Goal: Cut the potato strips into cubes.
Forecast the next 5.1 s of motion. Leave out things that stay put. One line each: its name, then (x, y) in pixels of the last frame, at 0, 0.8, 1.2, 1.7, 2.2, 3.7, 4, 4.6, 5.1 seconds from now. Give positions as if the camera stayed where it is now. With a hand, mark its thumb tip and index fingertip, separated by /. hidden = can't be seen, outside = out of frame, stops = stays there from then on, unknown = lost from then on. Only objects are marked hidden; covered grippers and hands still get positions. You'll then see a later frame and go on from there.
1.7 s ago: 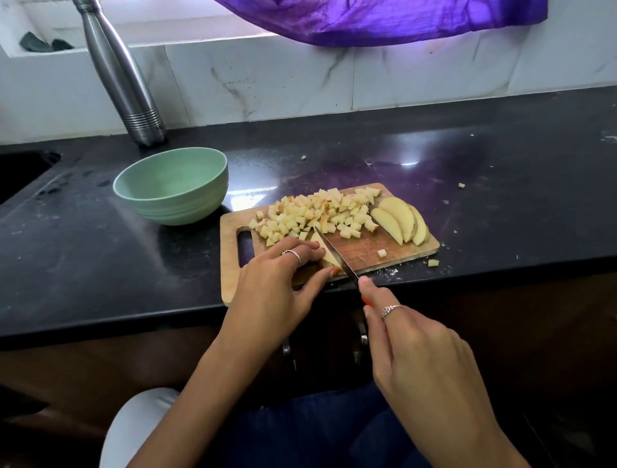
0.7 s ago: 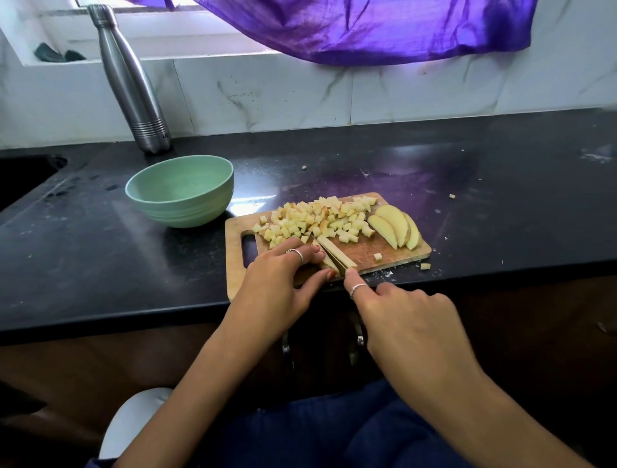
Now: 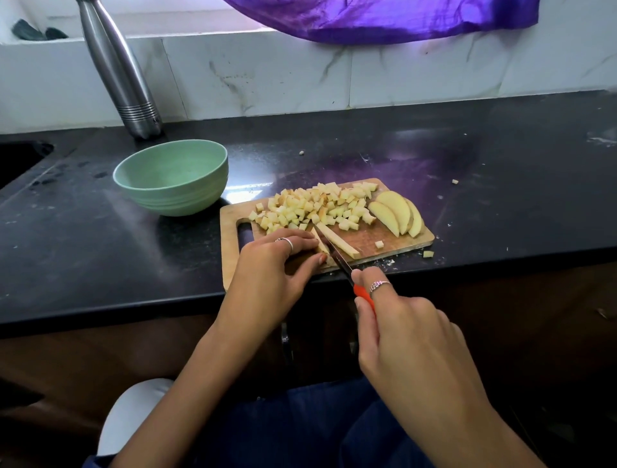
red-handled knife: (353, 281) (342, 274) (367, 266) (359, 282) (328, 264) (333, 277) (328, 265) (322, 263) (333, 277)
potato piece with peel edge: (321, 245) (319, 252) (318, 250) (308, 242) (304, 247) (297, 250) stops
left hand: (322, 258)/(318, 239) (319, 255)/(316, 243) (342, 256)/(322, 238) (303, 243)/(300, 235) (301, 248)/(299, 243) (294, 253)/(295, 243) (295, 252)/(295, 244) (297, 251)/(298, 245) (292, 254)/(293, 246)
right hand: (352, 290)/(343, 242) (370, 327)/(350, 278) (369, 270)/(361, 247) (360, 295)/(355, 242) (340, 331)/(337, 279) (342, 342)/(339, 286) (352, 334)/(343, 279) (343, 332)/(334, 276) (333, 315)/(323, 273)

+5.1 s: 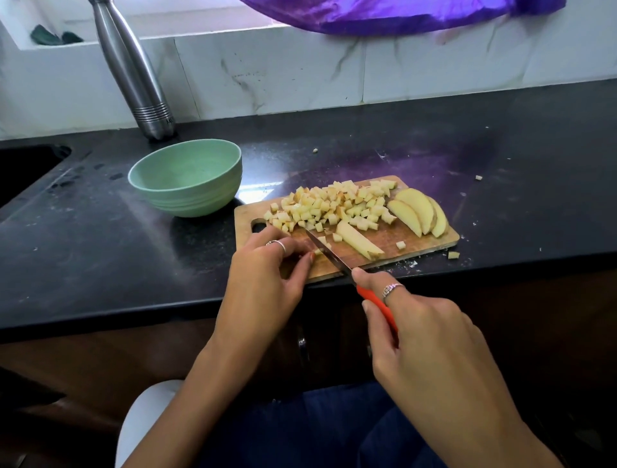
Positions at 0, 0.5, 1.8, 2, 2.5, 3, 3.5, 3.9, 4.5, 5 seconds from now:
red-handled knife: (354, 280) (338, 272) (401, 290) (392, 287) (395, 286) (402, 272) (393, 250) (436, 261) (390, 261) (418, 235)
potato strip: (355, 242) (355, 242) (363, 249) (367, 246) (366, 244) (419, 182) (338, 122) (394, 153) (294, 171) (319, 243)
potato strip: (363, 239) (363, 239) (363, 239) (363, 239) (367, 244) (386, 231) (319, 197) (380, 213) stops
left hand: (310, 255)/(310, 247) (309, 254)/(309, 247) (364, 234)/(383, 231) (359, 237)/(380, 237) (361, 252)/(377, 242) (406, 192)/(418, 185) (340, 113)/(347, 99) (392, 141)/(400, 134) (299, 160)/(324, 144) (326, 245)/(326, 237)
right hand: (355, 321)/(343, 276) (337, 313)/(326, 260) (408, 301)/(384, 253) (407, 328)/(391, 280) (411, 324)/(396, 279) (414, 279)/(390, 240) (405, 256)/(378, 226) (450, 273)/(419, 239) (407, 269)/(390, 250) (433, 246)/(420, 231)

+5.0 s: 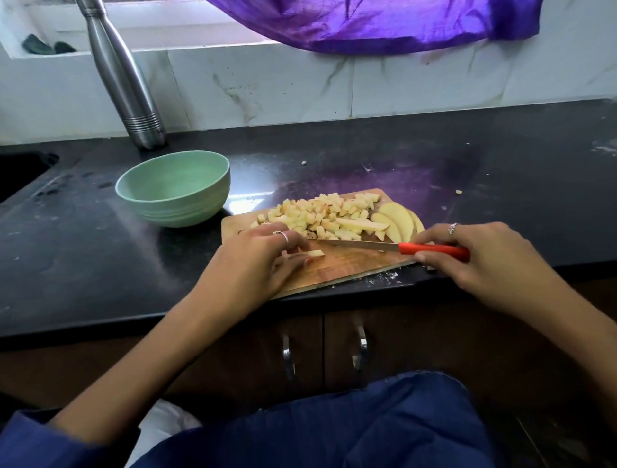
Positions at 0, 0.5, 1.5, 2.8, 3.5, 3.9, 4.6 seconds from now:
red-handled knife: (397, 248) (355, 284) (347, 281) (336, 287) (330, 282) (318, 281) (312, 285)
potato strip: (303, 255) (294, 259) (289, 259) (289, 260) (289, 260) (283, 263) (280, 264)
left hand: (309, 256)/(310, 248) (306, 257)/(302, 250) (307, 254)/(304, 249) (296, 262)/(293, 250) (288, 263)/(284, 251) (287, 264)/(285, 254) (283, 266)/(282, 259)
right hand: (411, 258)/(400, 244) (360, 309)/(356, 275) (357, 311)/(349, 277) (341, 319)/(336, 283) (335, 309)/(331, 275) (326, 317)/(322, 279) (320, 324)/(316, 285)

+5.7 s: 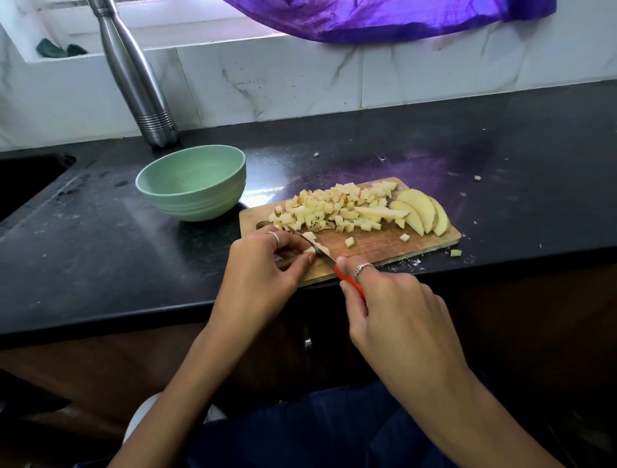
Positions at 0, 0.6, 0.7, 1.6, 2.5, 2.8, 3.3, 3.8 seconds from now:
red-handled knife: (335, 267) (342, 278) (340, 278) (381, 276) (415, 266) (400, 244) (419, 229) (374, 274)
potato strip: (382, 211) (382, 211) (382, 211) hidden (398, 210) (408, 158) (320, 244) (312, 252)
left hand: (311, 252)/(310, 244) (306, 257)/(305, 251) (307, 256)/(306, 251) (304, 240)/(307, 234) (397, 214)/(394, 203) (395, 172)/(404, 165) (320, 247)/(319, 244) (315, 253)/(312, 245)
right hand: (340, 300)/(339, 269) (340, 307)/(338, 274) (339, 318)/(337, 280) (392, 273)/(384, 274) (432, 280)/(426, 262) (416, 253)/(408, 238) (435, 237)/(426, 221) (383, 294)/(379, 261)

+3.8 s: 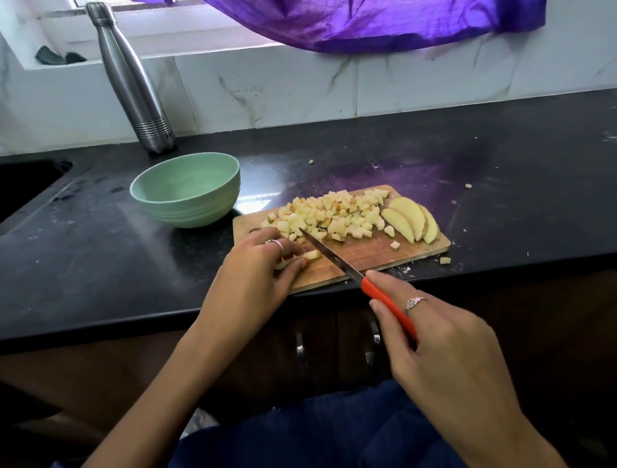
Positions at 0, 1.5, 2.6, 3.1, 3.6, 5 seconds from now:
red-handled knife: (362, 281) (335, 268) (335, 286) (328, 268) (325, 288) (334, 283)
potato strip: (302, 259) (289, 261) (283, 261) (282, 260) stops
left hand: (306, 259)/(304, 252) (297, 265)/(294, 259) (292, 262)/(293, 252) (292, 264)/(294, 253) (287, 264)/(287, 254) (281, 263)/(284, 256)
right hand: (371, 301)/(368, 269) (341, 302)/(338, 268) (342, 323)/(335, 283) (336, 298)/(332, 267) (332, 321)/(326, 288) (340, 281)/(334, 272)

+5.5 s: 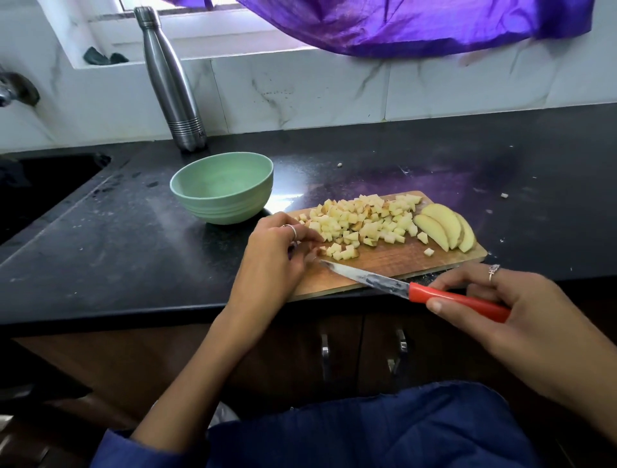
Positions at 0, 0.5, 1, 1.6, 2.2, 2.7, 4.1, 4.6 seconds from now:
red-handled knife: (409, 291) (388, 256) (406, 272) (410, 250) (382, 252) (379, 251) (452, 233) (446, 227)
left hand: (310, 243)/(321, 235) (293, 237)/(294, 228) (306, 218)/(306, 216) (366, 179)/(371, 182) (314, 145)/(356, 183) (303, 142)/(353, 180) (352, 147)/(377, 192) (346, 148)/(375, 188)
right hand: (426, 310)/(423, 297) (401, 273)/(399, 256) (428, 286)/(415, 277) (422, 254)/(417, 243) (401, 257)/(391, 251) (394, 264)/(387, 257) (479, 233)/(459, 224) (472, 226)/(456, 219)

